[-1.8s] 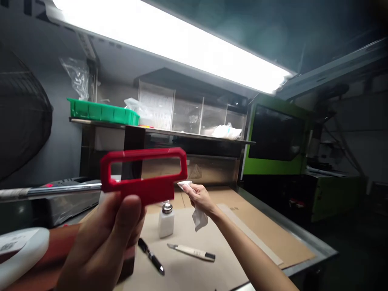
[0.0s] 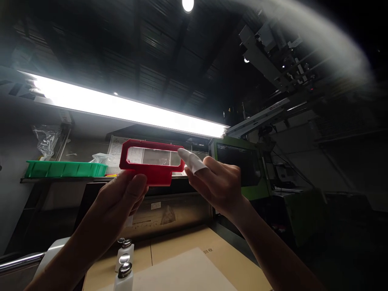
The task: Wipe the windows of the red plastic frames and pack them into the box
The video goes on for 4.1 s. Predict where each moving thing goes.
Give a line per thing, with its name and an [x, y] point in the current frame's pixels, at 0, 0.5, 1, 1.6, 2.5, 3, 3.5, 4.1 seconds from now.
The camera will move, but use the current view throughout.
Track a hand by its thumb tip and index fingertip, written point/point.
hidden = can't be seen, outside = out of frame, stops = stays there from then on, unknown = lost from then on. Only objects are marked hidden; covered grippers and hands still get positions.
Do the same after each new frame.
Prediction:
red plastic window frame: [152, 162] [151, 163] [156, 163] [157, 167] [159, 174] [154, 175] [152, 173] [154, 169]
white wiping cloth: [193, 162] [193, 162] [158, 176] [146, 181] [146, 195] [188, 180] [185, 182] [178, 234]
left hand: [145, 178]/[141, 191] [144, 178]/[137, 196] [148, 181]/[141, 199] [151, 187]/[140, 203] [147, 199]/[145, 206] [150, 189]/[139, 206] [145, 189]/[135, 205] [148, 184]/[138, 202]
right hand: [187, 172]/[180, 157] [187, 169]/[178, 155] [155, 186]/[166, 181] [137, 196]/[150, 183] [136, 212]/[152, 198] [184, 190]/[176, 174] [182, 189]/[175, 178] [188, 174]/[174, 183]

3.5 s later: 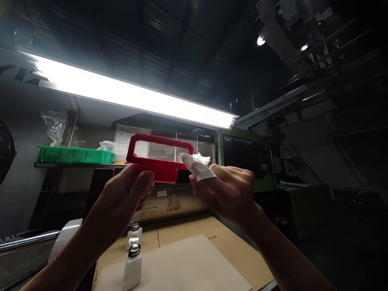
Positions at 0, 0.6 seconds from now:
white wiping cloth: [198, 168] [191, 223]
right hand: [194, 175]/[186, 163] [201, 158]/[185, 169]

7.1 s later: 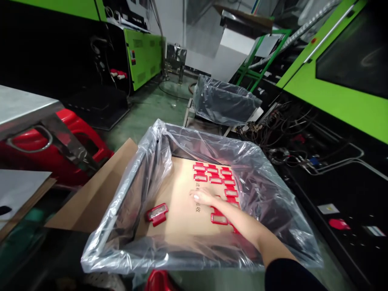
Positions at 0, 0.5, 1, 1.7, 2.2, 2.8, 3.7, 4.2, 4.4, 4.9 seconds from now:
red plastic window frame: [157, 214] [156, 214] outside hidden hidden hidden hidden hidden hidden hidden

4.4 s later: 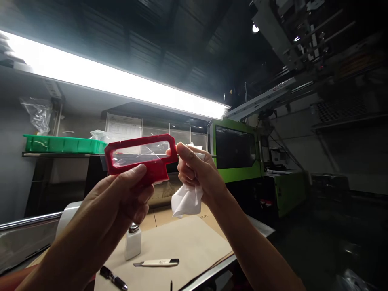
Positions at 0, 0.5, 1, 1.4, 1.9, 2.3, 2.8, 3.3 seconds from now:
red plastic window frame: [142, 158] [151, 156] [152, 148] [152, 133] [127, 140] [105, 198] outside hidden
white wiping cloth: [186, 199] [189, 202] [182, 202] [175, 191] [180, 197] [123, 251] outside hidden
left hand: [150, 168]/[148, 177] [153, 166]/[149, 177] [157, 157]/[153, 178] [158, 144]/[165, 155] [134, 148]/[137, 169] [109, 198]/[91, 227] outside unknown
right hand: [179, 145]/[183, 167] [186, 147]/[181, 160] [176, 148]/[181, 163] [165, 142]/[178, 157] [191, 153]/[187, 165] [121, 239]/[120, 204] [112, 275]/outside unknown

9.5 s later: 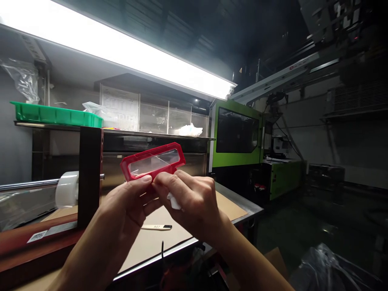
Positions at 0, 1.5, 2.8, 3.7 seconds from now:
red plastic window frame: [153, 165] [152, 89] [143, 109] [134, 143]
white wiping cloth: [174, 201] [166, 169] [161, 166] [167, 177]
left hand: [153, 176]/[162, 173] [145, 106]/[154, 104] [140, 119]/[142, 124] [125, 147]/[125, 144]
right hand: [161, 188]/[154, 182] [163, 116]/[180, 133] [154, 155]/[138, 119] [168, 170]/[170, 138]

